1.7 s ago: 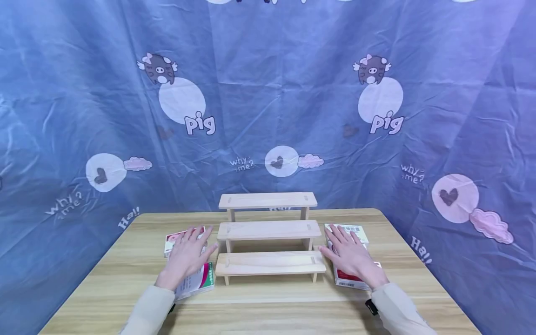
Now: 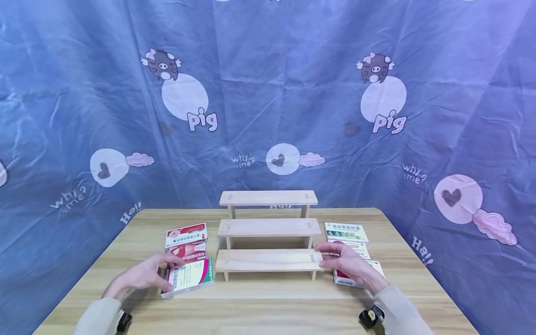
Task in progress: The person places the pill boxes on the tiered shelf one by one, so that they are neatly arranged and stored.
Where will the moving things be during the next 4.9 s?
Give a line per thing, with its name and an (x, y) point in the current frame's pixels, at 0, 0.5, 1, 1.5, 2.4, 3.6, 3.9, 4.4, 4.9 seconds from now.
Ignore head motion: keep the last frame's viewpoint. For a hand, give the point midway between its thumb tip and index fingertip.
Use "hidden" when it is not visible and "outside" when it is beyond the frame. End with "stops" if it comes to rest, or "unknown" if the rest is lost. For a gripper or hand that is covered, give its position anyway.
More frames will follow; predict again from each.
white pill box with magenta and green ends: (188, 277) (188, 277) (189, 276) (188, 278) (184, 265) (200, 217) (208, 210) (222, 199) (239, 193)
left hand: (181, 281) (177, 286) (176, 288) (175, 290) (169, 271) (186, 226) (193, 218) (209, 206) (226, 202)

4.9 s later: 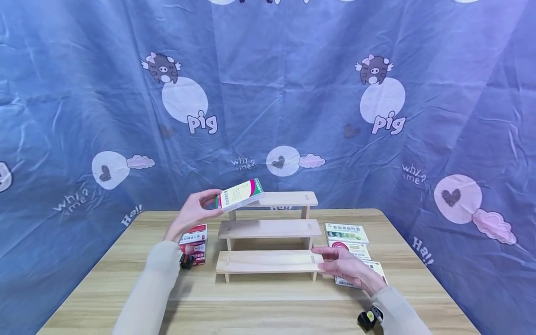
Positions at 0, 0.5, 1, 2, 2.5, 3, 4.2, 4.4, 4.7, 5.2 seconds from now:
white pill box with magenta and green ends: (240, 195) (254, 191) (265, 194) (280, 195) (285, 194) stops
left hand: (227, 203) (241, 198) (252, 199) (269, 199) (276, 197) (278, 195) (276, 191) (271, 188) (262, 190) (242, 193)

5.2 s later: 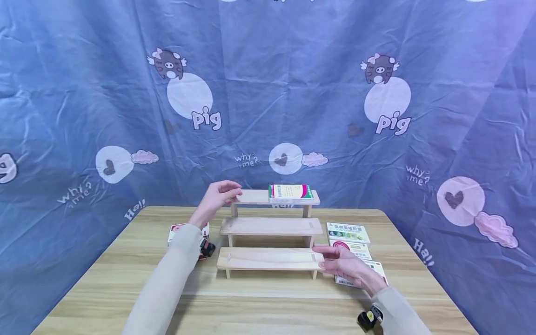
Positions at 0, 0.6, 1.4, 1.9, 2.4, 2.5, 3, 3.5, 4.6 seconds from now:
red pill box: (183, 251) (183, 251) (183, 251) (183, 251) (183, 251) (183, 251) (186, 253) (186, 253) (187, 222)
left hand: (244, 190) (222, 207) (196, 227) (190, 243) (187, 251) (187, 253) (184, 259) (182, 259) (182, 227)

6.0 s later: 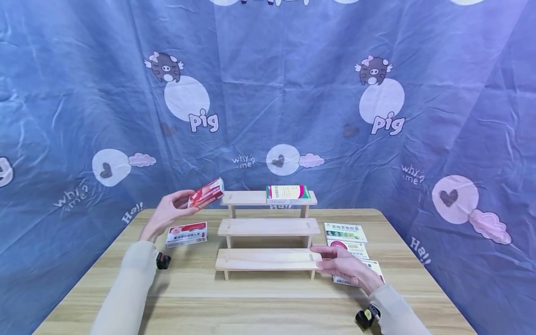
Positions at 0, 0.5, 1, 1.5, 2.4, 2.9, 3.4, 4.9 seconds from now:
red pill box: (206, 195) (216, 191) (229, 189) (240, 190) (247, 194) stops
left hand: (198, 203) (209, 199) (221, 197) (232, 194) (239, 191) (241, 192) (241, 193) (227, 190)

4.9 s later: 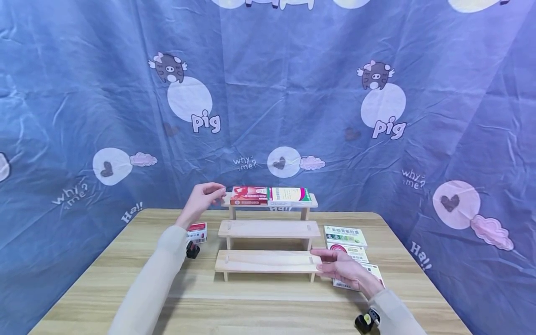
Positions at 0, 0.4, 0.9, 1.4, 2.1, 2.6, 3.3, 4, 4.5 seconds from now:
left hand: (229, 190) (217, 201) (203, 219) (192, 230) (184, 237) (179, 236) (181, 242) (179, 243) (176, 233)

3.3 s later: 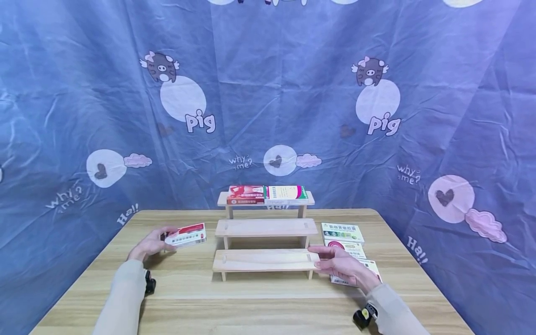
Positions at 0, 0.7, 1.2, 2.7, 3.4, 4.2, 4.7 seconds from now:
white pill box with red stripe: (185, 235) (186, 235) (185, 226) (198, 226) (221, 225) (236, 223) (242, 224)
left hand: (178, 243) (177, 244) (173, 234) (186, 234) (210, 230) (222, 225) (229, 225)

